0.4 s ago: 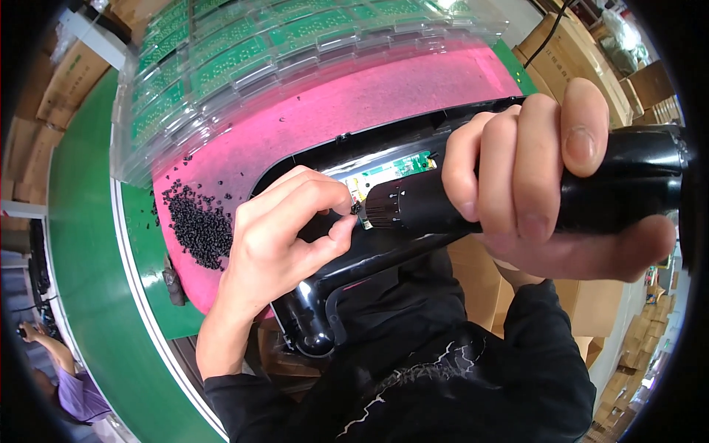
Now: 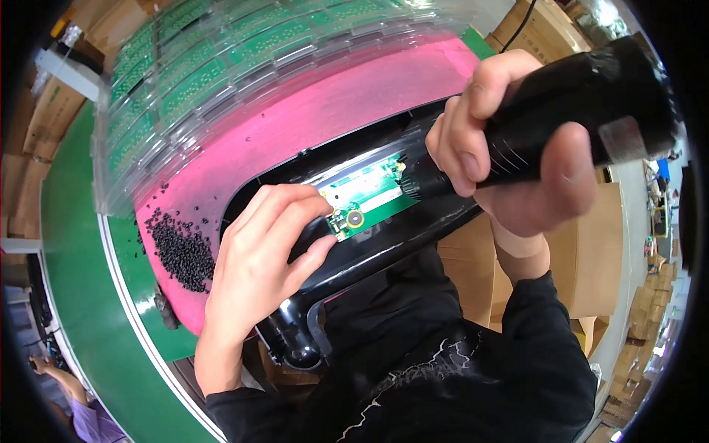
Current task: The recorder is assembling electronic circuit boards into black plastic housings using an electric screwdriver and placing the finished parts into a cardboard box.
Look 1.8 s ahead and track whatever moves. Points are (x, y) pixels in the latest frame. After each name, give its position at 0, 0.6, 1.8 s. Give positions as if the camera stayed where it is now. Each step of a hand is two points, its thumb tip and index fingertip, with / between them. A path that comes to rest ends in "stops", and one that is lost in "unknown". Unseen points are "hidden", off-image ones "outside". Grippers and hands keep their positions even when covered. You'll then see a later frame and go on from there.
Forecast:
black electric screwdriver: (532, 127) (523, 133) (607, 95)
left hand: (327, 243)/(324, 208) (321, 255)/(323, 220) (243, 213)/(236, 205)
right hand: (587, 143)/(450, 94) (525, 138)/(440, 105) (542, 421)/(558, 405)

